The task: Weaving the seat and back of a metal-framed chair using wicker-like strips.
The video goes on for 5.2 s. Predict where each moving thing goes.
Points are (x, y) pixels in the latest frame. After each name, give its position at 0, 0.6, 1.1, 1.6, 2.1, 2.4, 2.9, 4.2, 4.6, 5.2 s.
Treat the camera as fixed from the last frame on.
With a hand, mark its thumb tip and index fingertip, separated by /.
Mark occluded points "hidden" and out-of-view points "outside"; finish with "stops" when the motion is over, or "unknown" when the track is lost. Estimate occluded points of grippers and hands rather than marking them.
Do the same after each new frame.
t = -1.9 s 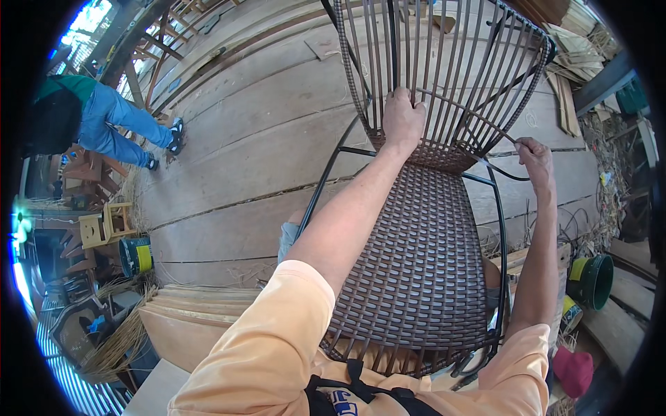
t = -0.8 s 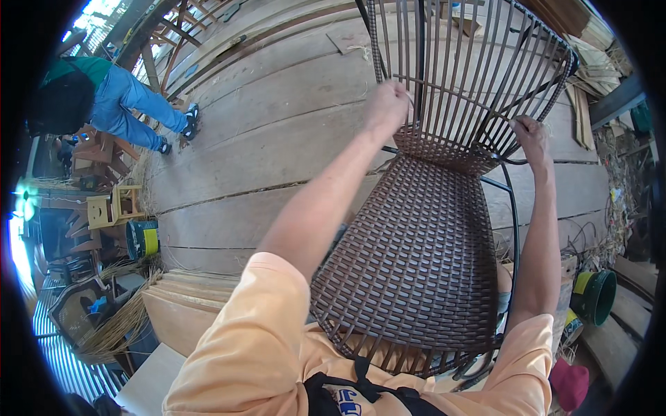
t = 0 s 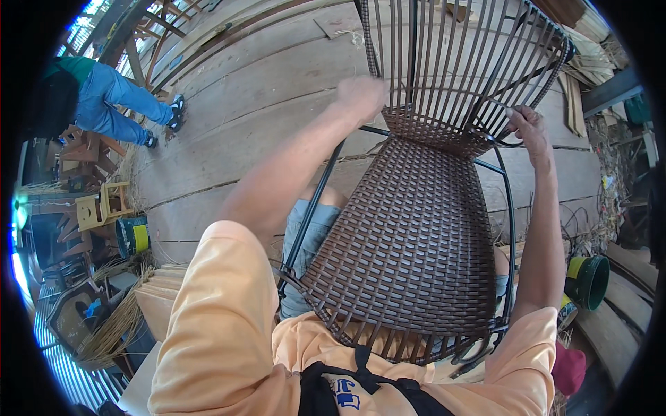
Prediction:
brown wicker strip: (447, 90) (372, 98) (436, 97) (436, 97) (413, 99) (419, 108) (414, 109) (435, 122) (450, 121) (450, 121)
left hand: (387, 96)/(373, 98) (264, 128)/(261, 128) (293, 109)/(283, 91) (395, 115)/(383, 113) (387, 120)/(375, 122) (382, 120)/(364, 125) (438, 114)/(449, 104) (434, 130)/(444, 119) (467, 139)/(480, 131) (454, 139)/(468, 127)
right hand: (508, 110)/(508, 118) (467, 140)/(479, 120) (507, 138)/(503, 140) (489, 138)/(483, 135) (498, 136)/(496, 134) (484, 125)/(488, 116) (450, 135)/(446, 113) (491, 137)/(487, 132) (474, 140)/(473, 140) (476, 134)/(469, 130)

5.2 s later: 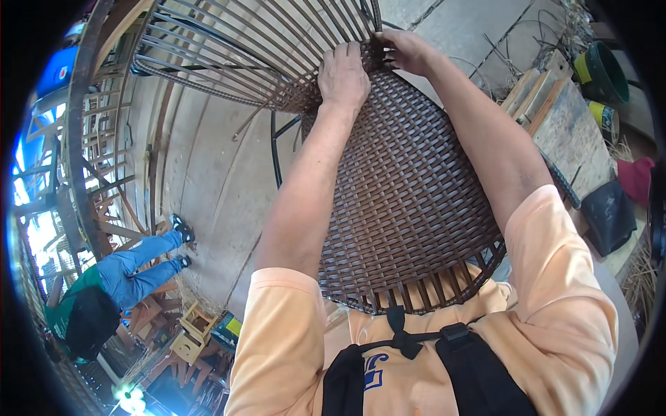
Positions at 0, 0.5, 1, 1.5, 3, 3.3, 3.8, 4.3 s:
metal-framed wicker chair: (359, 109) (361, 103) (374, 108) (351, 118) (346, 105) (354, 99) (346, 72) outside
left hand: (356, 65)/(355, 43) (362, 58)/(365, 34) (368, 59)/(367, 39) (280, 101)/(269, 93) (260, 194)/(254, 186) (273, 291)/(293, 273) (214, 307)/(212, 268) (60, 192)/(61, 167)
right hand: (373, 39)/(366, 41) (378, 45)/(375, 38) (388, 52)/(384, 43) (312, 75)/(291, 70) (366, 74)/(349, 59) (538, 112)/(523, 102) (629, 106)/(588, 58) (536, 162)/(531, 154)

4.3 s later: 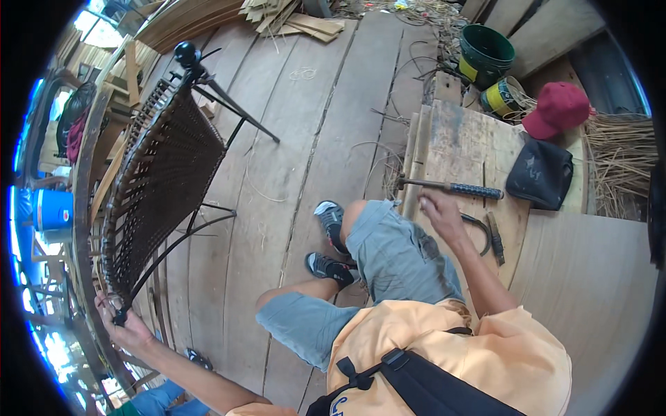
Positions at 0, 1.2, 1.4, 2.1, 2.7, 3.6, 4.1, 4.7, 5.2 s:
metal-framed wicker chair: (182, 166) (160, 138) (153, 143) (150, 156) (142, 150) (160, 146) (169, 155) (154, 133) (130, 111)
black-handled cutting shears: (468, 227) (507, 232) (507, 230) (362, 256) (337, 240) hidden hidden outside outside
left hand: (103, 310)/(98, 295) (65, 210)/(67, 208) (62, 215)/(63, 205) (59, 228)/(59, 220) (82, 233)/(86, 228) (95, 248)/(98, 247) (105, 274)/(122, 274) (119, 195)/(131, 197) (99, 158)/(94, 184)
right hand: (421, 200)/(417, 196) (506, 205)/(510, 203) (510, 204)/(515, 203) (387, 264)/(394, 272) (352, 228)/(355, 241) (380, 104)/(385, 116) (396, 4)/(408, 8) outside outside

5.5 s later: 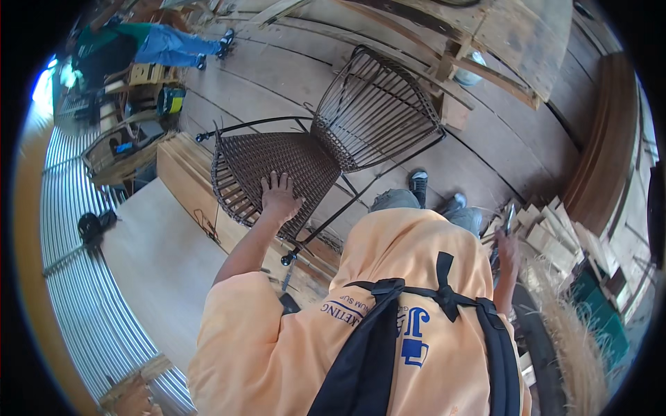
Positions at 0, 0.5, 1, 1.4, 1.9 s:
black-handled cutting shears: (508, 224) (541, 103) (525, 58) (524, 55) (531, 57)
left hand: (303, 196)/(293, 175) (376, 163)/(372, 164) (433, 18)/(417, 1) (444, 44)/(426, 30) (362, 188)/(343, 177)
right hand: (499, 231)/(498, 240) (531, 106)/(535, 93) (518, 61)/(520, 41) (519, 58)/(522, 43) (522, 61)/(525, 40)

